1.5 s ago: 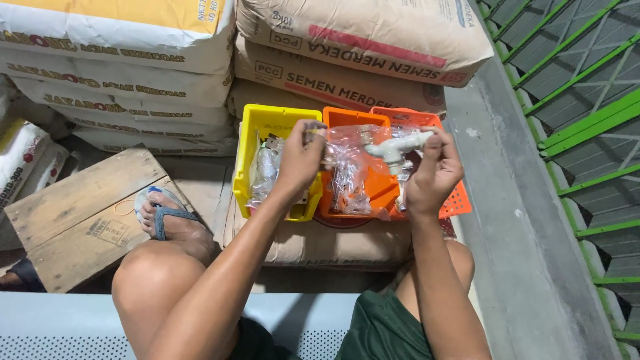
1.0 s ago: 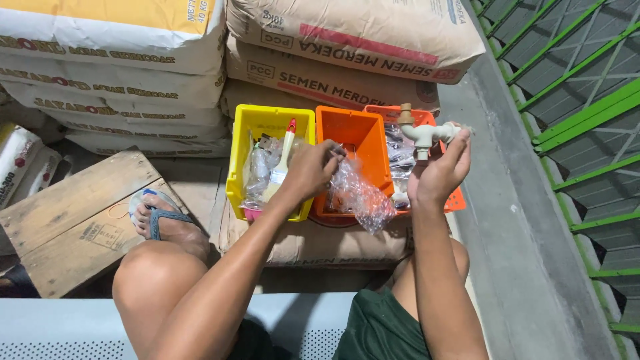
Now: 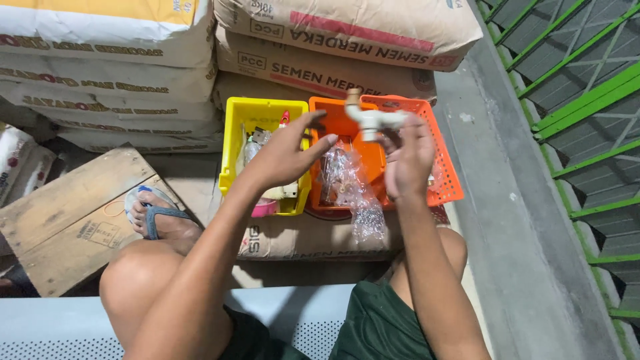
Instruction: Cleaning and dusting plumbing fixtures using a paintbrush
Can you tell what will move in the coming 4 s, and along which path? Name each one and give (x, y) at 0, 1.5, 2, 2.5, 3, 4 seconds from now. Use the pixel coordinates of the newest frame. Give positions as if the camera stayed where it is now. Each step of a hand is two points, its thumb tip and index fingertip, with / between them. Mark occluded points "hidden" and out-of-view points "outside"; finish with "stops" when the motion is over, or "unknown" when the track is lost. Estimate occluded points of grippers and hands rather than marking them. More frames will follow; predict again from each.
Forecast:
white plastic faucet with brass nozzle: (371, 120) (360, 279) (346, 140) (347, 150) (336, 143) (336, 140)
paintbrush with red-tipped cream handle: hidden (280, 129) (271, 108) (292, 128) (288, 119) (276, 111)
left hand: (333, 137)/(325, 113) (285, 130)/(278, 133) (265, 103)/(260, 92) (305, 134)/(306, 123) (303, 127)/(303, 119) (291, 120)/(289, 118)
right hand: (410, 119)/(405, 117) (374, 284)/(392, 231) (380, 140)/(380, 131) (347, 154)/(349, 136) (361, 148)/(359, 136) (363, 146)/(363, 133)

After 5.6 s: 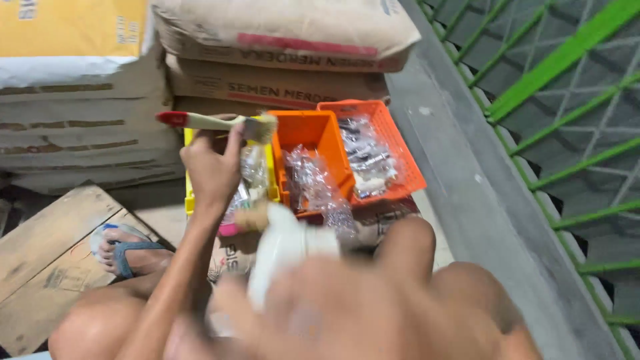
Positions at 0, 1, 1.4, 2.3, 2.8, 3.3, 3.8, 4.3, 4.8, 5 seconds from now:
white plastic faucet with brass nozzle: (283, 248) (333, 172) (330, 169) (327, 160) (336, 167) (345, 157) (346, 159) (348, 161) (341, 167) (337, 170)
paintbrush with red-tipped cream handle: (224, 124) (281, 148) (283, 145) (292, 149) (289, 147) (298, 155) (285, 141) (277, 138) (265, 134) (274, 137)
left hand: (249, 126)/(244, 122) (290, 152)/(285, 157) (294, 152)/(289, 154) (304, 158)/(302, 148) (301, 155)/(298, 145) (308, 163)/(307, 151) (296, 150)/(294, 141) (290, 145)/(288, 135) (280, 138)/(277, 130) (286, 138)/(284, 132)
right hand: (323, 276)/(277, 236) (343, 174)/(345, 158) (355, 170)/(351, 160) (340, 175)/(330, 172) (348, 173)/(337, 181) (351, 179)/(339, 182) (351, 182)/(332, 174) (354, 179)/(337, 177) (353, 184)/(337, 177) (348, 179)/(335, 177)

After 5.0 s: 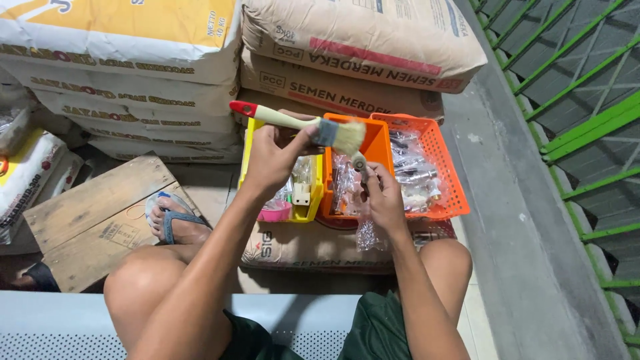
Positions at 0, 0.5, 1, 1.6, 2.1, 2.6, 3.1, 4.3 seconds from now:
white plastic faucet with brass nozzle: (359, 163) (361, 163) (360, 164) (346, 171) (349, 168) (357, 157) (369, 152) (373, 152)
paintbrush with red-tipped cream handle: (302, 125) (305, 130) (304, 127) (301, 129) (307, 135) (296, 123) (314, 139) (318, 142)
left hand: (313, 127)/(311, 120) (315, 131)/(317, 130) (314, 130)/(315, 127) (312, 131)/(308, 128) (320, 143)/(311, 151) (311, 131)/(309, 130) (327, 146)/(326, 139) (331, 152)/(330, 145)
right hand: (370, 174)/(356, 170) (374, 171)/(362, 164) (367, 178)/(352, 171) (349, 181)/(351, 167) (352, 179)/(354, 165) (366, 170)/(361, 165) (379, 171)/(365, 167) (376, 170)/(362, 165)

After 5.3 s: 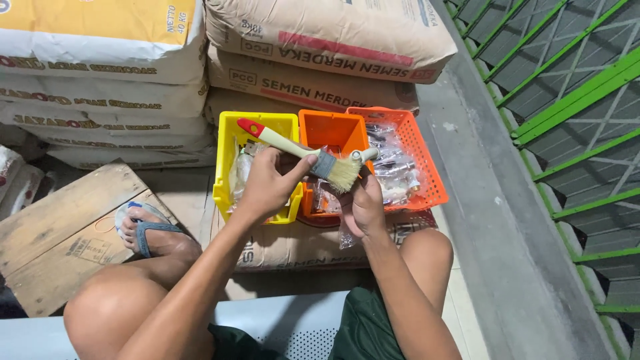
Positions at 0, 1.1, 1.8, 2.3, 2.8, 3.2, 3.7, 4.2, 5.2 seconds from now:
white plastic faucet with brass nozzle: (360, 158) (344, 172) (343, 169) (343, 160) (343, 159) (339, 163) (337, 161) (357, 167) (352, 151)
paintbrush with red-tipped cream handle: (303, 153) (283, 140) (294, 148) (270, 130) (277, 138) (273, 134) (272, 133) (288, 144) (237, 119)
left hand: (310, 158)/(307, 148) (295, 145)/(292, 136) (303, 155)/(298, 145) (284, 140)/(281, 131) (286, 144)/(285, 134) (282, 135)/(281, 128) (281, 133)/(282, 129) (300, 151)/(297, 141) (249, 115)/(249, 113)
right hand: (348, 168)/(344, 158) (346, 173)/(354, 164) (338, 172)/(346, 164) (349, 169)/(356, 161) (362, 167)/(349, 162) (355, 170)/(346, 162) (351, 167)/(344, 163) (344, 171)/(354, 160) (360, 169)/(365, 156)

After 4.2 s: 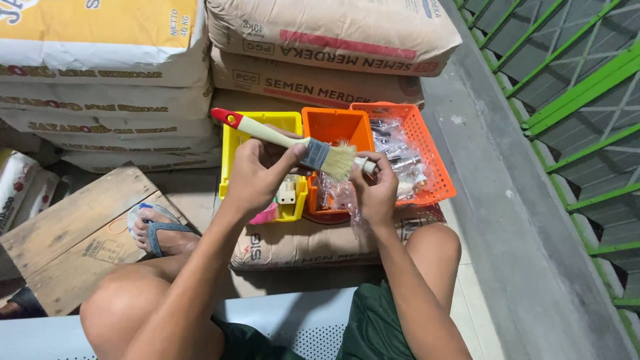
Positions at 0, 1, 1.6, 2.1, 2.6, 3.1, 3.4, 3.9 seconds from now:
white plastic faucet with brass nozzle: (360, 164) (354, 148) (345, 151) (339, 163) (344, 174) (325, 160) (325, 169) (320, 153)
paintbrush with red-tipped cream handle: (290, 143) (239, 120) (269, 132) (292, 146) (286, 139) (304, 156) (341, 144) (394, 145)
left hand: (301, 149)/(298, 140) (250, 116)/(250, 114) (292, 139)/(289, 132) (303, 150)/(300, 142) (297, 142)/(293, 144) (310, 156)/(309, 157) (324, 183)/(326, 156) (309, 165)/(307, 163)
right hand: (347, 168)/(357, 157) (362, 166)/(367, 152) (348, 172)/(357, 158) (336, 178)/(347, 162) (336, 184)/(347, 170) (316, 208)/(323, 167) (337, 170)/(333, 168) (370, 158)/(365, 157)

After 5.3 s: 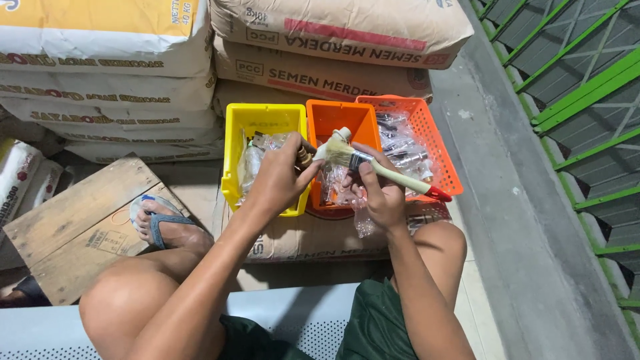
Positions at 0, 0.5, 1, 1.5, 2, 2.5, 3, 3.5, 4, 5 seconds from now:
white plastic faucet with brass nozzle: (325, 150) (323, 150) (329, 147) (323, 142) (323, 155) (319, 154) (315, 170) (308, 166) (310, 168) (320, 159)
paintbrush with red-tipped cream handle: (380, 170) (384, 165) (395, 164) (393, 163) (380, 165) (378, 165) (373, 167) (374, 168) (374, 170) (383, 164)
left hand: (320, 166)/(311, 157) (312, 171)/(312, 151) (303, 159)/(317, 142) (307, 157)/(308, 137) (310, 162)/(324, 136) (309, 157)/(326, 128) (313, 145)/(324, 139) (311, 130)/(326, 140) (319, 152)/(326, 142) (328, 171)/(330, 159)
right hand: (360, 161)/(355, 143) (367, 157)/(366, 139) (383, 154)/(385, 134) (379, 153)/(374, 136) (365, 157)/(361, 143) (358, 156)/(355, 146) (356, 158)/(350, 143) (360, 160)/(350, 147) (359, 161)/(350, 147) (370, 154)/(359, 141)

